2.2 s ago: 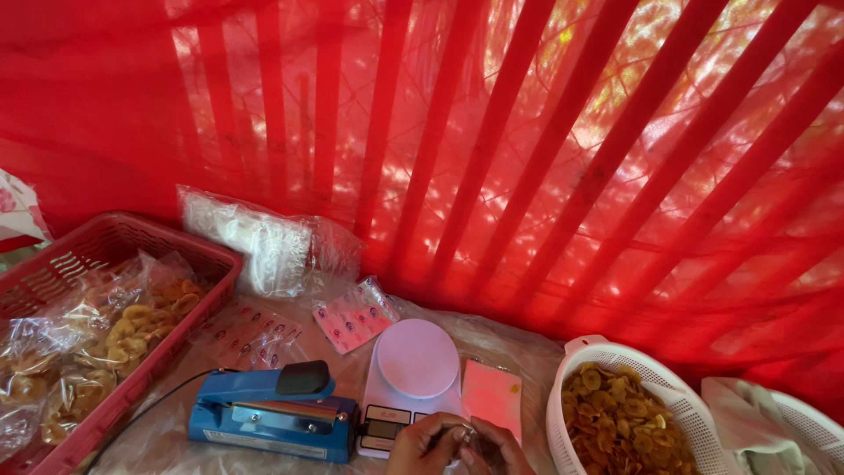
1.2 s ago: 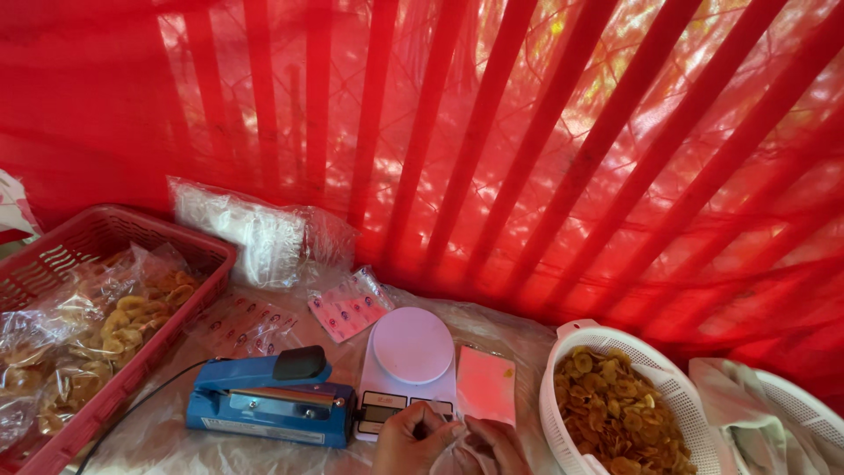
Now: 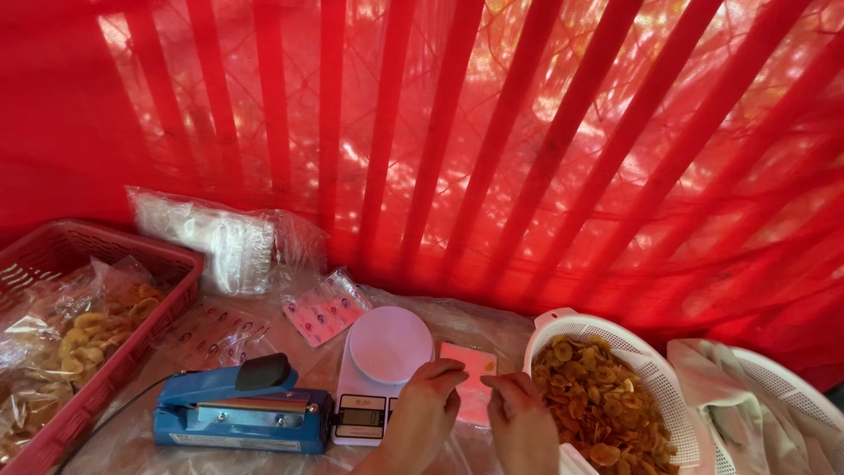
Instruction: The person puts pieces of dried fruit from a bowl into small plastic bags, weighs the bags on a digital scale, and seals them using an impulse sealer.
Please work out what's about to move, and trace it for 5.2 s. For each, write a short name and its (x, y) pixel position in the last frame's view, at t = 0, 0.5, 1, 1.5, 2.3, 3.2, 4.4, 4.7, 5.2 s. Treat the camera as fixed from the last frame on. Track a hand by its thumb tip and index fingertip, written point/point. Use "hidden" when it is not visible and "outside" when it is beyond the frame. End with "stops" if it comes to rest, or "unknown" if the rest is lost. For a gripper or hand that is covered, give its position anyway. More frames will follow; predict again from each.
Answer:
small clear plastic bag: (473, 398) (462, 378) (455, 377) (457, 379) (454, 380) (451, 380) (478, 387) (494, 386) (472, 380)
handful of dried fruit slices: hidden hidden hidden hidden hidden hidden (620, 391) (524, 347) (472, 361)
left hand: (452, 395)/(465, 375) (437, 368)/(448, 349) (428, 366)/(439, 349) (433, 370)/(444, 353) (426, 371)/(437, 354) (424, 372)/(435, 357) (455, 378)/(466, 366) (472, 381)/(484, 364) (468, 374)/(471, 345)
right hand: (492, 393)/(487, 378) (616, 464)/(607, 421) (625, 414)/(649, 404) (634, 389)/(648, 396) (613, 391)/(625, 388) (609, 386)/(618, 390) (622, 374)/(608, 361) (518, 349)/(520, 327) (481, 367)/(478, 353)

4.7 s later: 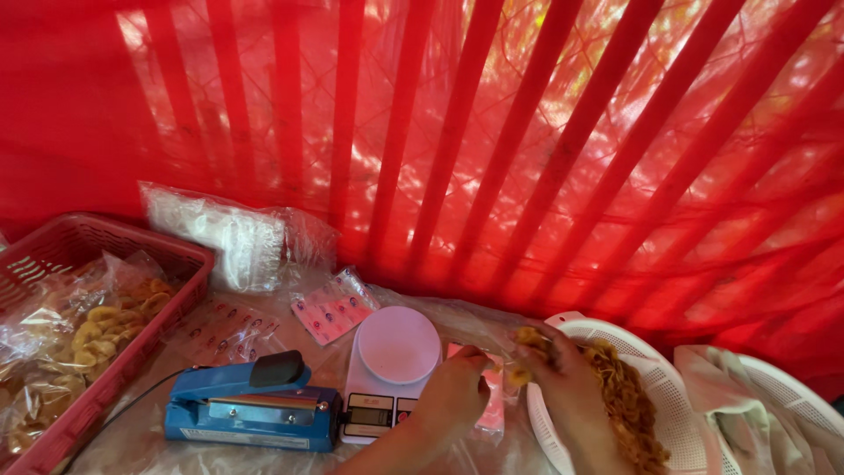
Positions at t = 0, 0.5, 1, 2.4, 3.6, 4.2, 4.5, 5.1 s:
small clear plastic bag: (500, 387) (478, 380) (484, 384) (471, 387) (471, 382) (471, 380) (473, 380) (491, 391)
handful of dried fruit slices: (530, 348) (478, 361) (489, 391) (463, 395) hidden hidden hidden hidden
handful of dried fruit slices: hidden hidden hidden hidden hidden hidden (630, 406) (540, 371)
left hand: (477, 381)/(490, 364) (474, 374)/(477, 345) (471, 381)/(480, 347) (460, 378)/(467, 345) (451, 375)/(462, 344) (454, 380)/(464, 347) (455, 382)/(467, 348) (477, 395)/(485, 359)
right hand: (524, 350)/(526, 329) (487, 367)/(484, 353) (504, 352)/(504, 340) (484, 369)/(479, 356) (634, 409)/(624, 404) (606, 417)/(606, 397) (625, 407)/(621, 393) (553, 375)/(539, 363)

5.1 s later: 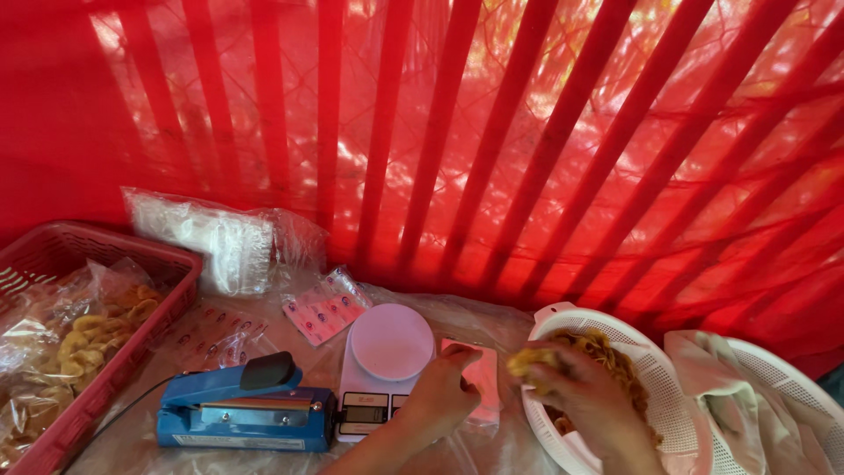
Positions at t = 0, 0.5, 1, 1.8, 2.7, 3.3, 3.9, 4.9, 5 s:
small clear plastic bag: (483, 385) (475, 392) (471, 381) (462, 378) (463, 372) (461, 376) (468, 379) (530, 404) (538, 407)
handful of dried fruit slices: (530, 363) (488, 374) (469, 386) hidden hidden hidden hidden hidden hidden
left hand: (469, 390)/(477, 354) (464, 393)/(476, 360) (465, 381)/(466, 347) (450, 378)/(457, 342) (452, 374)/(456, 340) (449, 377)/(456, 342) (458, 381)/(458, 344) (530, 395)/(535, 377) (540, 393)/(543, 380)
right hand: (543, 366)/(529, 355) (481, 381)/(478, 364) (587, 362)/(583, 358) (610, 461)/(620, 412) (616, 426)/(612, 398) (586, 441)/(609, 404) (553, 391)/(548, 368) (577, 386)/(563, 367) (572, 385)/(556, 368)

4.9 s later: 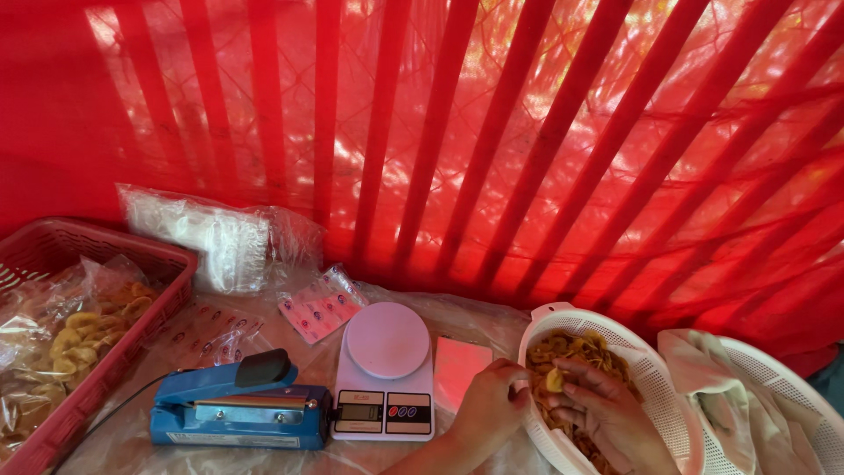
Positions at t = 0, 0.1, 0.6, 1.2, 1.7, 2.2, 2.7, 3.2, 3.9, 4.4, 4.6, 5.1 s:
small clear plastic bag: (525, 404) (533, 407) (548, 403) (544, 400) (516, 391) (476, 383) (468, 379) (454, 358) (469, 386) (490, 404) (485, 398) (478, 403)
handful of dried fruit slices: (554, 381) (550, 382) (554, 376) (556, 369) (553, 368) (482, 354) (470, 387) hidden hidden hidden hidden hidden
dried fruit slices: hidden hidden hidden hidden hidden hidden hidden hidden (601, 394) (510, 361) (501, 357) (500, 370)
left hand: (525, 395)/(531, 377) (536, 393)/(538, 380) (555, 396)/(558, 382) (551, 389)/(548, 366) (511, 370)/(520, 359) (465, 352)/(478, 340) (444, 354)/(462, 341) (444, 346)/(454, 331) (454, 370)/(466, 357) (491, 381)/(495, 380) (490, 364)/(490, 371) (487, 376)/(483, 388)
right hand: (572, 386)/(558, 367) (567, 385)/(551, 368) (564, 386)/(550, 369) (577, 369)/(560, 361) (572, 369)/(557, 360) (496, 360)/(494, 349) (488, 373)/(480, 347) (586, 436)/(597, 401) (613, 384)/(603, 381) (530, 354)/(525, 350) (518, 364)/(518, 344) (512, 383)/(511, 359)

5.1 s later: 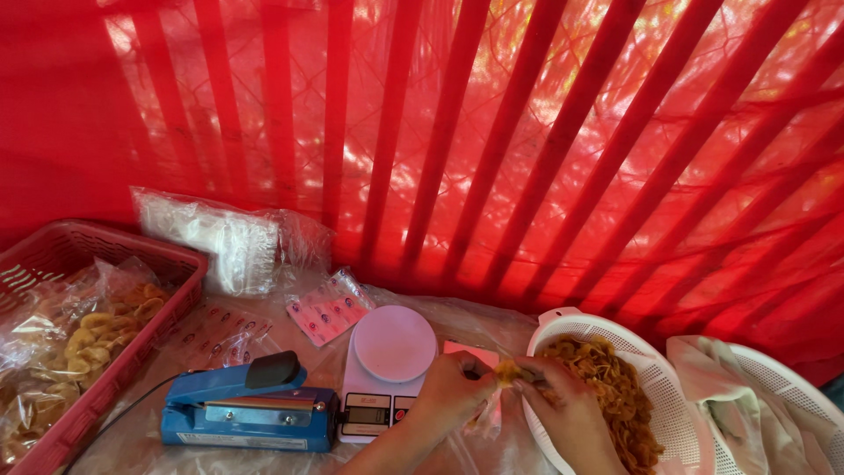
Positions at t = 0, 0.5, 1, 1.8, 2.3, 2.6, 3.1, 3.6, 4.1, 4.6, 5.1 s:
small clear plastic bag: (485, 405) (485, 396) (464, 375) (435, 372) (448, 372) (423, 329) (393, 332) stops
dried fruit slices: (508, 372) (526, 373) (495, 369) hidden hidden hidden hidden hidden hidden hidden hidden
dried fruit slices: hidden hidden hidden hidden hidden hidden hidden hidden hidden (640, 433) (523, 401)
left hand: (495, 378)/(491, 390) (485, 374)/(494, 369) (450, 372)/(460, 365) (425, 352)/(441, 341) (426, 348)/(438, 338) (407, 325)/(411, 315) (377, 369)/(394, 355) (383, 357)/(400, 343) (381, 369)/(398, 357) (378, 368)/(393, 356) (376, 376)/(394, 361)
right hand: (519, 385)/(519, 361) (538, 371)/(536, 360) (508, 382)/(508, 357) (472, 389)/(451, 365) (481, 374)/(469, 366) (467, 344)/(453, 312) (473, 362)/(474, 347) (594, 428)/(617, 404) (611, 425)/(615, 400) (644, 433)/(632, 411) (534, 409)/(530, 397)

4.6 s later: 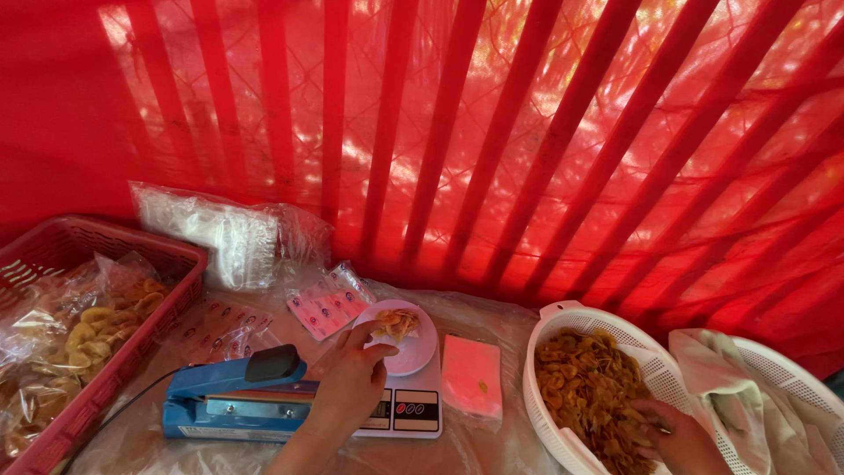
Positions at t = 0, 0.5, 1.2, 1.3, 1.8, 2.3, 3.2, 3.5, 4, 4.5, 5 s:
small clear plastic bag: (394, 327) (394, 327) (399, 330) (401, 329) (409, 327) (417, 342) (391, 337) (397, 312) (389, 326) stops
dried fruit slices: (642, 429) (524, 397) (404, 327) (405, 325) (415, 309) (426, 313) hidden hidden hidden hidden hidden
left hand: (379, 364)/(394, 352) (378, 371)/(395, 356) (386, 334)/(401, 323) (389, 332)/(404, 321) (389, 311)/(406, 295) (412, 328)/(422, 309) (386, 336)/(394, 328) (399, 325)/(412, 311) (392, 354)/(409, 344) stops
right hand: (646, 429)/(634, 407) (536, 405)/(531, 393) (414, 339)/(419, 330) (411, 337)/(416, 330) (428, 314)/(424, 309) (440, 327)/(441, 312) (465, 324)/(460, 313) (582, 332)/(585, 318) (579, 376)/(576, 363) (620, 418)/(619, 407) (614, 419)/(616, 416)

